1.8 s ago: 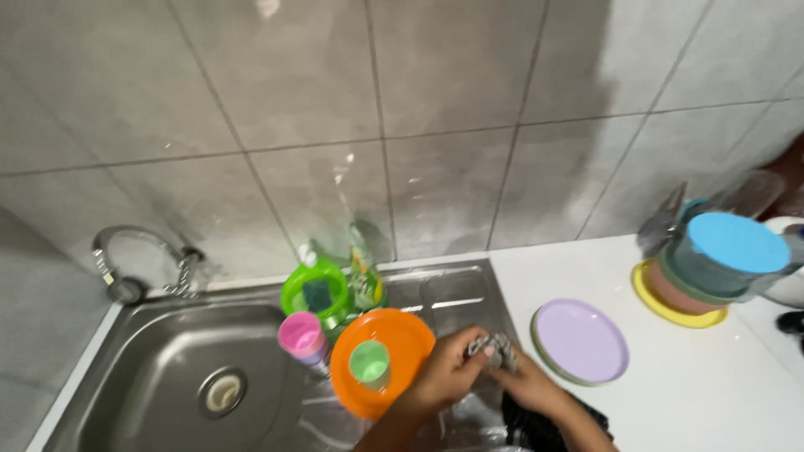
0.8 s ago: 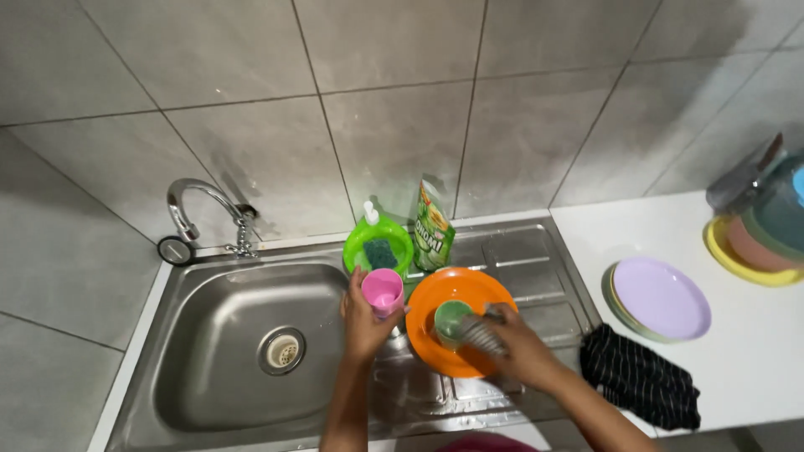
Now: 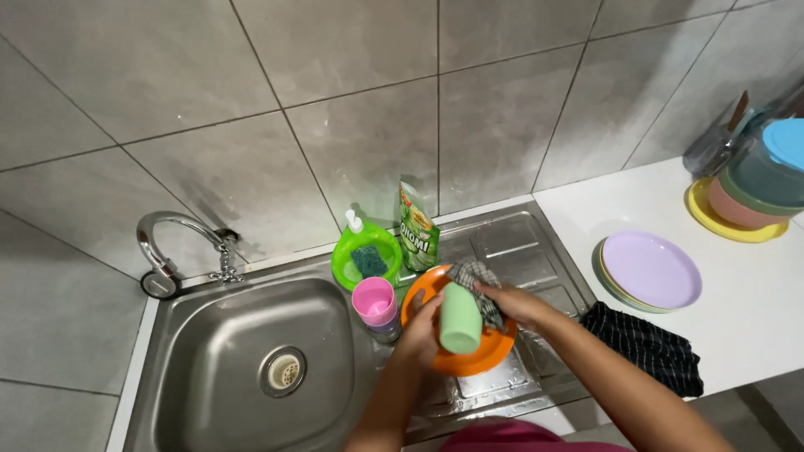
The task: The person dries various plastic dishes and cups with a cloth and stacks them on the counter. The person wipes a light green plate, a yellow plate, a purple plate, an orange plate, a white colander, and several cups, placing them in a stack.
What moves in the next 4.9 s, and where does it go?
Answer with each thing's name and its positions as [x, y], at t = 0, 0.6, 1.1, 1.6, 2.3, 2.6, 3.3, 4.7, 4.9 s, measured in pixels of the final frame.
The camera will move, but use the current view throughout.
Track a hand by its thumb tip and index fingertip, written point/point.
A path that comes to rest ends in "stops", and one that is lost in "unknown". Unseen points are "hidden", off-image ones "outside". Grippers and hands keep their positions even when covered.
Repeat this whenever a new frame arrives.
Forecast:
gray checkered cloth: [480, 286] [446, 299] [477, 293] [478, 288] [500, 252] [487, 245] [484, 282] [501, 314] [515, 337]
light green plastic cup: [460, 319] [442, 265] [443, 268] [460, 271] [467, 277] [479, 293] [458, 258] [463, 298] [466, 304]
left hand: [440, 296]/[426, 288] [419, 266]/[444, 255] [421, 259]/[431, 235] [429, 254]/[468, 248] [456, 262]/[464, 254] [495, 297]/[476, 264] [433, 249]/[471, 246] [478, 330]/[469, 267] [481, 342]/[483, 272]
right hand: [475, 285]/[467, 303] [445, 334]/[444, 284] [484, 294]/[484, 261] [480, 306]/[501, 269] [501, 265]/[506, 246] [515, 254]/[480, 257] [478, 302]/[487, 272] [517, 340]/[500, 286] [524, 362]/[496, 303]

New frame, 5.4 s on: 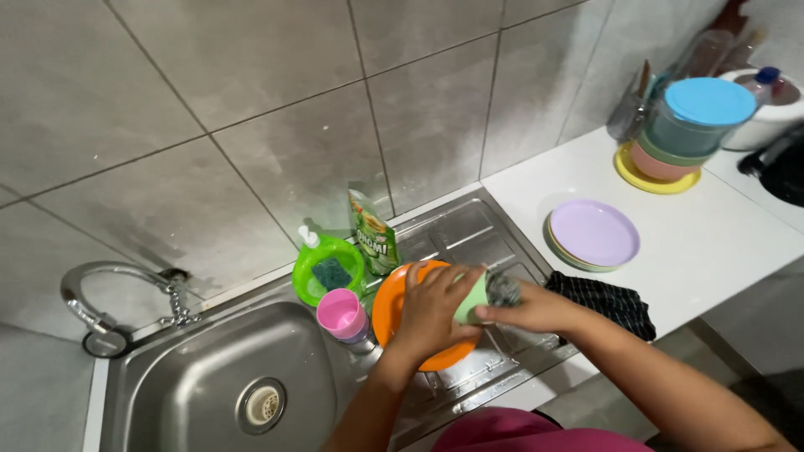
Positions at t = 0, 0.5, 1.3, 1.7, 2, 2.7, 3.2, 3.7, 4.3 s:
gray checkered cloth: [502, 290] [534, 305] [705, 251] [702, 248] [730, 230] [688, 208] [689, 203] [662, 200] [637, 216]
light green plastic cup: [472, 299] [506, 296] [680, 246] [673, 242] stops
plate stack with purple top plate: [593, 235] [593, 235] [593, 226] [584, 207] [591, 199] [583, 214] [583, 214] [583, 214] hidden
blue-lidded container stack with yellow plate: [681, 133] [681, 133] [681, 133] [681, 133] [681, 133] [664, 156] [661, 159] [601, 168] [567, 194]
left hand: [479, 334]/[482, 267] [512, 315]/[514, 264] [604, 280]/[616, 246] [599, 249]/[610, 221] [634, 236]/[628, 198] [631, 121]/[644, 130] [643, 119]/[633, 133] [593, 135]/[580, 147] [577, 165]/[568, 175]
right hand: [481, 317]/[477, 294] [506, 328]/[508, 313] [713, 262]/[706, 237] [713, 252]/[702, 235] [719, 235]/[723, 220] [693, 179]/[687, 181] [699, 177]/[698, 172] [656, 178]/[647, 176] [625, 200]/[619, 200]

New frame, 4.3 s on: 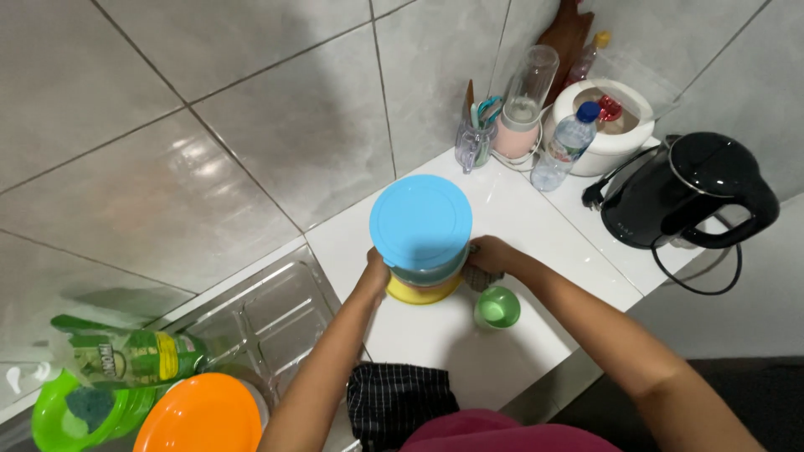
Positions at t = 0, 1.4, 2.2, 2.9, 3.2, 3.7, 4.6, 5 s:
gray checkered cloth: [480, 275] [533, 241] [497, 339] [347, 390] [309, 399] [259, 412] [185, 431] [228, 383]
pink plastic cup: outside outside outside outside outside outside [188, 422] [195, 437]
plate stack with purple top plate: hidden [489, 231] [464, 254] stops
blue-lidded container stack with yellow plate: [422, 242] [500, 161] [214, 420] stops
left hand: [388, 241]/[396, 241] [453, 209]/[455, 211] [277, 387]/[286, 376] outside outside outside/[67, 433] [170, 402]/[215, 363] [170, 426]/[203, 382]
right hand: [466, 259]/[465, 255] [546, 219]/[545, 210] [519, 313]/[498, 302] [343, 370]/[339, 349] [303, 381]/[297, 362] [257, 386]/[251, 371] [180, 437]/[157, 393] [208, 388]/[202, 358]

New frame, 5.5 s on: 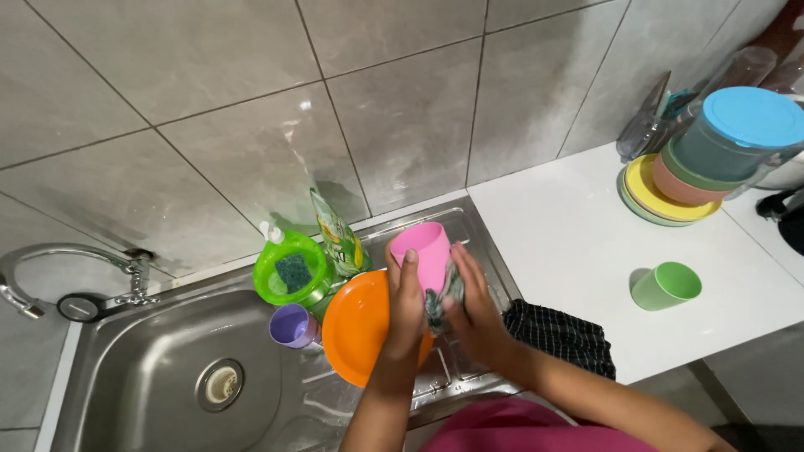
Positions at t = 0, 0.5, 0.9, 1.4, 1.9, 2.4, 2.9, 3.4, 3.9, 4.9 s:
gray checkered cloth: [445, 299] [455, 286] [460, 251] [504, 253] [484, 288] [450, 287] [484, 289] [509, 227] [469, 246] [719, 340]
pink plastic cup: [423, 256] [433, 261] [443, 263] [461, 268] [438, 256] [425, 287] [458, 291] [448, 275] [444, 284] [693, 234]
left hand: [410, 253]/[421, 237] [401, 249]/[423, 235] [421, 251]/[442, 233] [457, 264]/[442, 226] [458, 273]/[417, 225] [443, 302]/[441, 260] [473, 322]/[470, 262] [464, 310]/[442, 247] [411, 267]/[439, 250] [714, 263]/[687, 206]
right hand: [450, 293]/[459, 245] [454, 279]/[457, 238] [461, 245]/[461, 213] [481, 253]/[461, 254] [499, 260]/[484, 244] [475, 342]/[454, 278] [474, 339]/[459, 307] [498, 266]/[487, 236] [474, 280]/[455, 270] [772, 324]/[722, 311]

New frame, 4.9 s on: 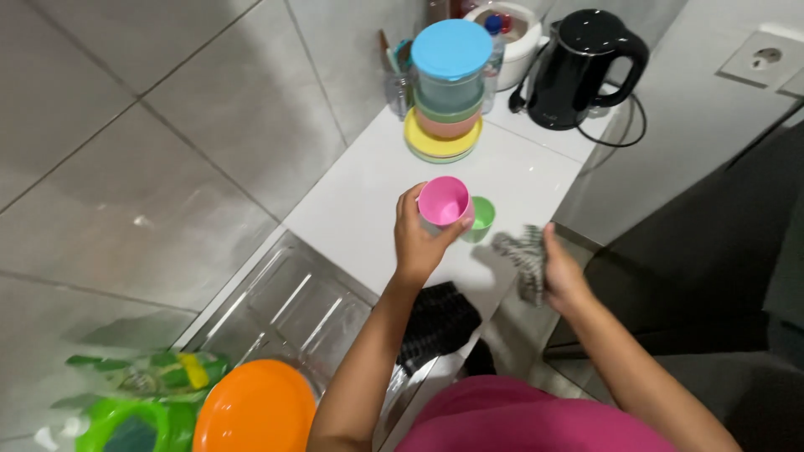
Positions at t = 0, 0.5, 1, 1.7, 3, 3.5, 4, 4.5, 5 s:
gray checkered cloth: [524, 260] [547, 249] [509, 244] [399, 312] [301, 383] [197, 449] [235, 425] [287, 343] [279, 355]
light green plastic cup: [480, 217] [480, 217] [406, 222] [376, 246] stops
pink plastic cup: [445, 203] [471, 204] [410, 201] [370, 225] stops
purple plastic cup: outside outside outside outside outside outside [215, 417] [248, 371] [243, 388]
left hand: [467, 220]/[426, 184] [489, 221]/[459, 186] [433, 211]/[393, 188] [341, 303]/[317, 290] outside outside/[176, 441] [191, 439]/[219, 388] [206, 391]/[214, 352] [217, 400]/[233, 359]
right hand: [545, 229]/[516, 235] [562, 220]/[541, 226] [513, 232]/[516, 247] [428, 309]/[400, 285] [297, 378]/[281, 350] outside outside/[236, 432] [274, 328]/[279, 300] [271, 352]/[268, 328]

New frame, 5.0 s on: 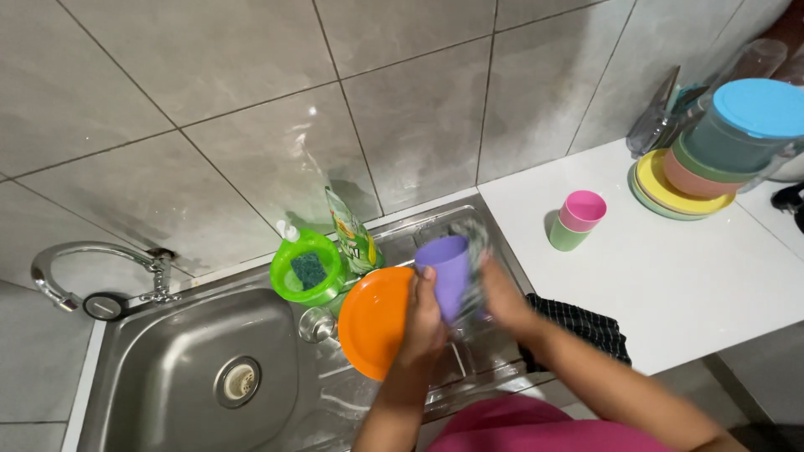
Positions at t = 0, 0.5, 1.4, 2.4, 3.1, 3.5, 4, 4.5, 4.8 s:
gray checkered cloth: [474, 266] [461, 273] [514, 289] hidden [497, 252] [527, 232] [509, 269] [484, 276] [503, 281]
purple plastic cup: [445, 272] [435, 250] [462, 270] [467, 284] [464, 262] [473, 277] [467, 284] [450, 284] [484, 307]
left hand: [428, 267]/[441, 248] [420, 255]/[445, 244] [494, 305]/[442, 246] [484, 320]/[477, 258] [486, 298]/[472, 239] [493, 316]/[462, 247] [494, 325]/[455, 253] [478, 316]/[464, 252] [496, 353]/[502, 285]
right hand: [479, 259]/[469, 243] [456, 280]/[467, 234] [483, 278]/[471, 270] [472, 359]/[460, 318] [508, 268]/[491, 244] [558, 221]/[526, 221] [516, 297]/[493, 267] [494, 327]/[486, 298] [491, 396]/[475, 344]

